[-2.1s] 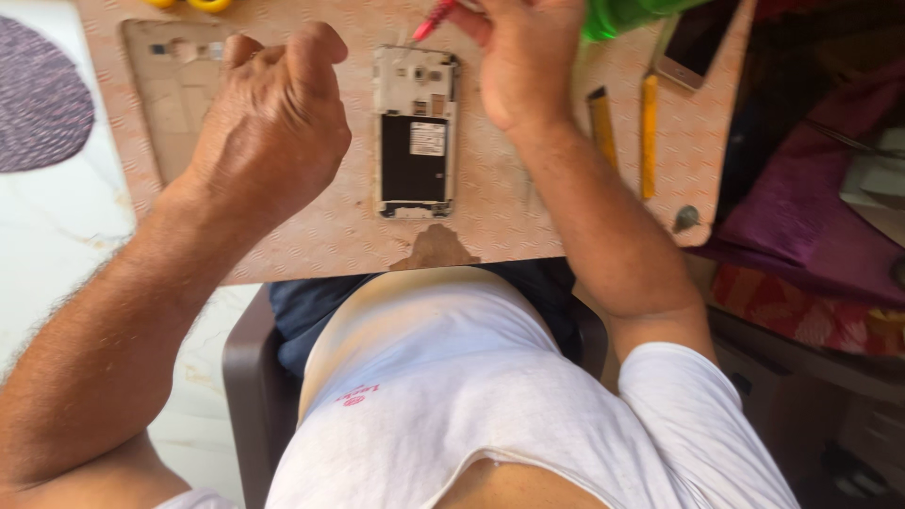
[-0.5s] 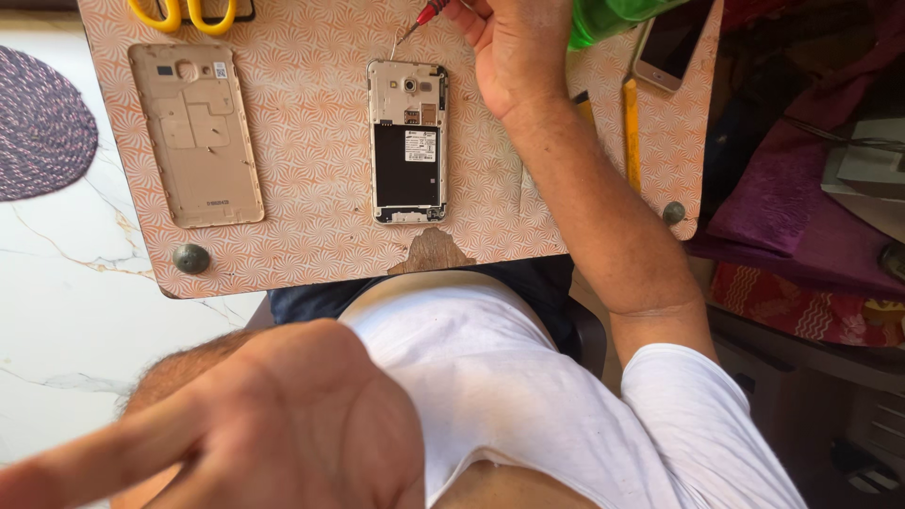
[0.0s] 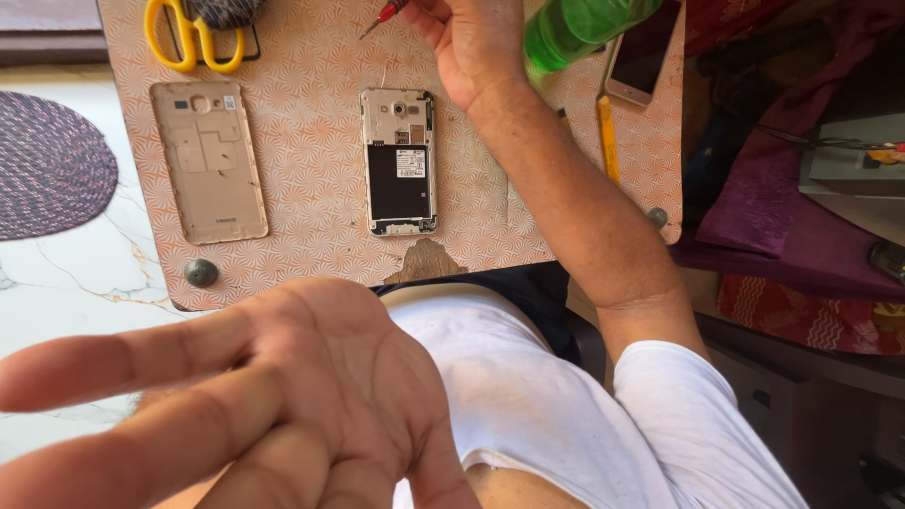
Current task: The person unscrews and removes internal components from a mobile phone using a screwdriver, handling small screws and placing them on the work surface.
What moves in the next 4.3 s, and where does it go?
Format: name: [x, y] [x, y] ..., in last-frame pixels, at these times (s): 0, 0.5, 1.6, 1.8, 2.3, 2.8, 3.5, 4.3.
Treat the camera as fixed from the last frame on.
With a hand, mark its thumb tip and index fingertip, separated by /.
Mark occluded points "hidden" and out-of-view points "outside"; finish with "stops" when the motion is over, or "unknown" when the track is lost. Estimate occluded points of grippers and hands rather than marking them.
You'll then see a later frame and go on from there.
red precision screwdriver: hidden hidden hidden hidden hidden hidden [465, 90] [466, 57]
left hand: [355, 411]/[287, 302] [596, 193]/[576, 16] [466, 230]/[456, 72] [490, 235]/[463, 104] [506, 244]/[473, 125] [176, 178]/[346, 114] [383, 186]/[375, 168] [401, 194]/[385, 146]

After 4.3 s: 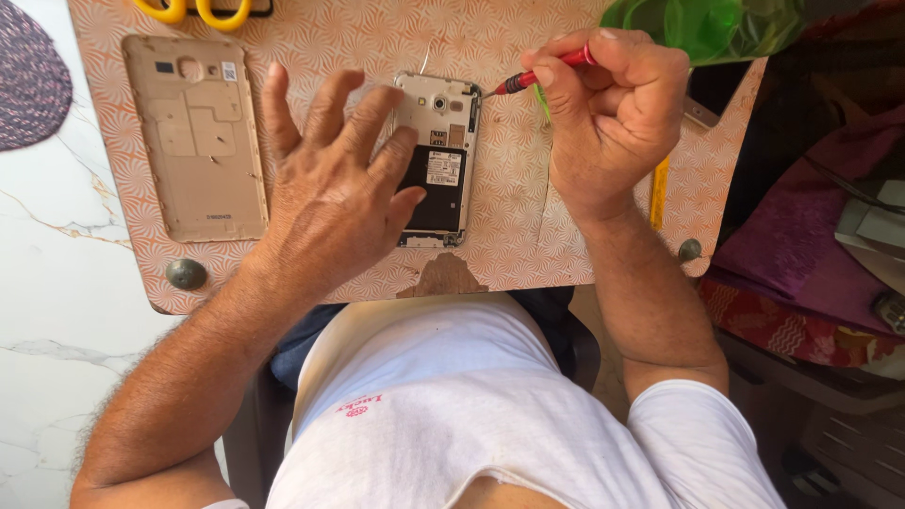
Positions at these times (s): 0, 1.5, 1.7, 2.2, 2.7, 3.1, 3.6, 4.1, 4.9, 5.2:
red precision screwdriver: [544, 71] [543, 128] [544, 131] [537, 124] [537, 124] [505, 157] [499, 161] [509, 153] stops
left hand: [417, 199]/[410, 142] [412, 196]/[391, 129] [410, 196]/[398, 130] [411, 196]/[407, 138] stops
right hand: [547, 68]/[598, 54] [553, 124]/[601, 109] [552, 129]/[603, 113] [547, 119]/[596, 101] [546, 121]/[595, 103] [493, 187]/[523, 163] [507, 180]/[521, 168] [506, 175]/[522, 153] [505, 184]/[527, 151] [508, 175]/[535, 150]

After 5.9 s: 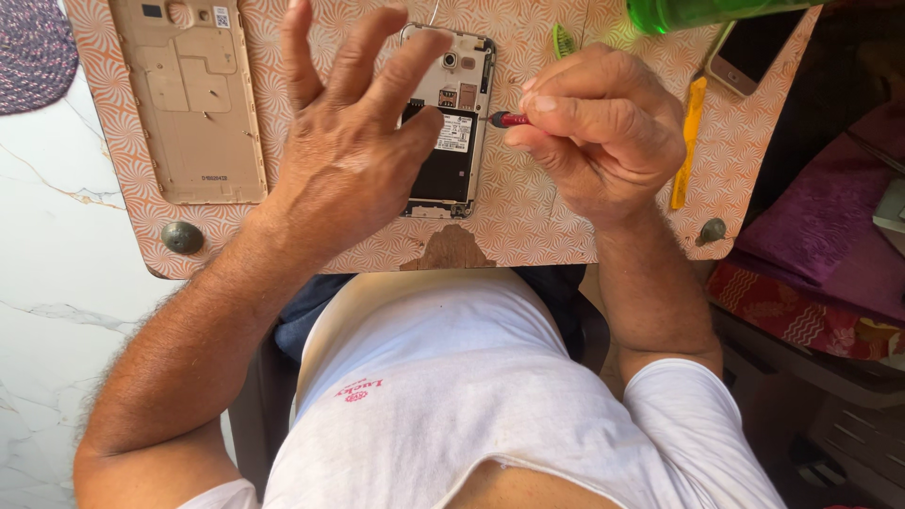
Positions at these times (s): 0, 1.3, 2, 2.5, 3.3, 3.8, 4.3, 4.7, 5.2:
left hand: [408, 145]/[412, 139] [323, 61]/[354, 27] [363, 95]/[351, 88] [389, 75]/[396, 72] [392, 100]/[395, 75] [396, 100]/[399, 80] [394, 101]/[398, 81] [397, 102]/[400, 84] [403, 116]/[407, 93]
right hand: [504, 144]/[537, 115] [527, 135]/[560, 112] [520, 129]/[543, 118] [507, 132]/[525, 105] [508, 131]/[528, 103] [502, 139]/[528, 115] [520, 131]/[541, 105] [516, 140]/[534, 112] [509, 137]/[522, 117]

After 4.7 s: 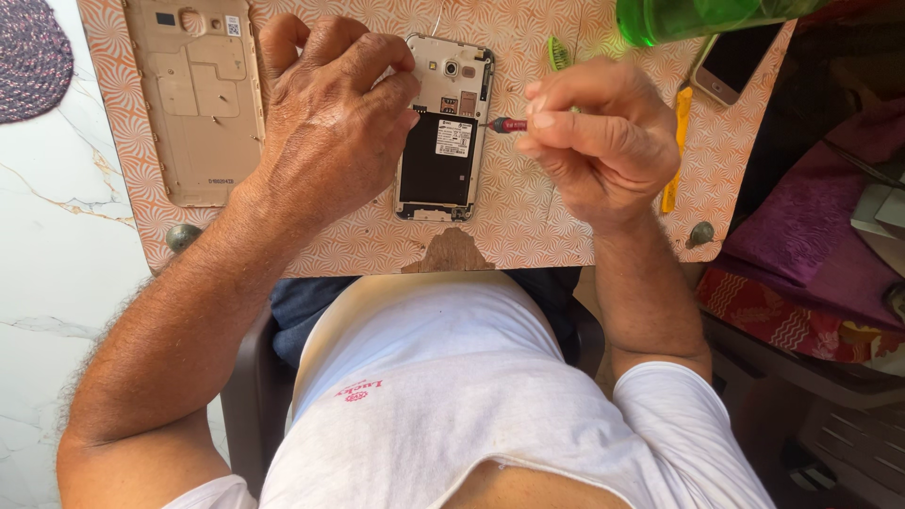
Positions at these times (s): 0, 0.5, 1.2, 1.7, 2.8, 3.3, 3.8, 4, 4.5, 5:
red precision screwdriver: [519, 124] [510, 129] [515, 126] [513, 125] [511, 118] [509, 123] [512, 122] [513, 118] [528, 110] [541, 103]
left hand: [402, 116]/[405, 99] [407, 129]/[411, 107] [414, 128]/[413, 113] [414, 129]/[414, 110] [420, 131]/[419, 109] [420, 131]/[416, 110] [419, 127]/[415, 112] [420, 127]/[417, 111] [418, 128]/[420, 108] [439, 127]/[447, 104]
right hand: [517, 148]/[534, 121] [510, 145]/[522, 127] [447, 102]/[468, 59] [509, 146]/[522, 119] [507, 137]/[521, 105] [512, 133]/[520, 107] [515, 138]/[521, 107] [518, 136]/[524, 106] [517, 127]/[538, 81] [543, 113]/[576, 72]

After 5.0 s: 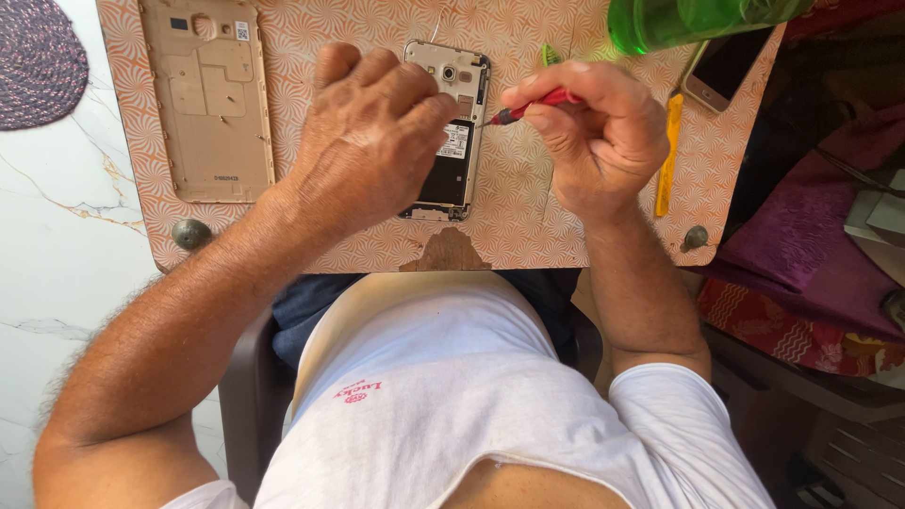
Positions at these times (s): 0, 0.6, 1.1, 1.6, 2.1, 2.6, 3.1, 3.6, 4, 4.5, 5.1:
red precision screwdriver: [537, 103] [597, 76] [611, 72] [610, 75] [621, 68] [628, 66] [617, 55] [559, 97] [518, 123] stops
opened phone with exposed battery bay: [443, 130] [443, 132] [441, 130] [437, 125] [440, 120] [435, 136] [435, 136] [435, 136] [429, 113] [437, 99] [437, 101]
left hand: [442, 131]/[449, 108] [483, 133]/[502, 102] [486, 140]/[501, 115] [484, 132]/[507, 99] [487, 132]/[500, 101] [383, 87]/[395, 23] [210, 79]/[201, 34] [300, 114]/[294, 71] [386, 210]/[393, 129] [392, 187]/[389, 136] [394, 192]/[389, 139]
right hand: [539, 114]/[569, 73] [592, 74]/[647, 33] [613, 62]/[663, 27] [622, 62]/[656, 35] [633, 55]/[666, 30] [634, 51]/[691, 17] [623, 39]/[669, 7] [560, 78]/[618, 28] [520, 129]/[578, 94] [524, 121]/[574, 102] [514, 134]/[559, 108]

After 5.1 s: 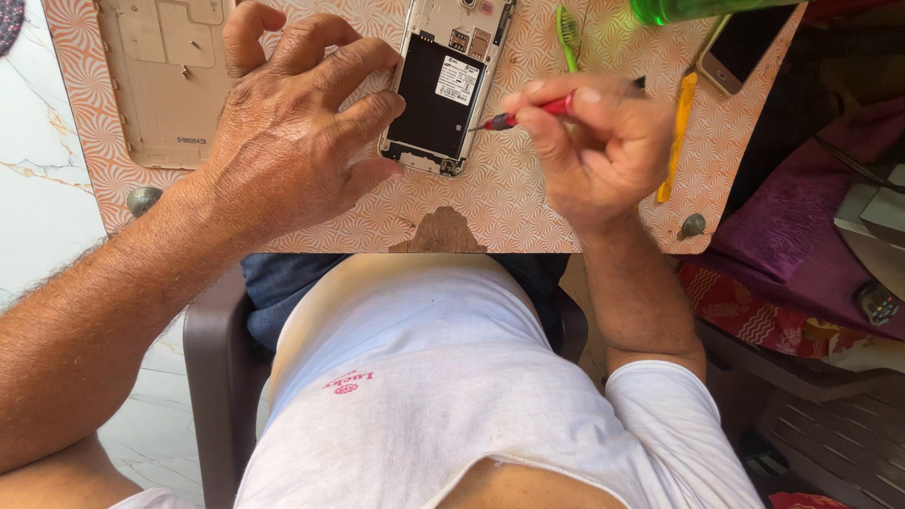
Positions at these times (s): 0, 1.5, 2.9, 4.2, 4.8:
red precision screwdriver: [534, 112] [504, 132] [532, 120] stops
opened phone with exposed battery bay: [447, 79] [443, 75] [462, 63] stops
left hand: [391, 176]/[389, 118] [384, 176]/[386, 125] [387, 141]/[398, 74] [375, 115]/[394, 72] [374, 113]/[394, 67]
right hand: [532, 124]/[586, 101] [504, 152]/[517, 131] [532, 139]/[551, 117] [527, 138]/[539, 112] [524, 132]/[534, 100]

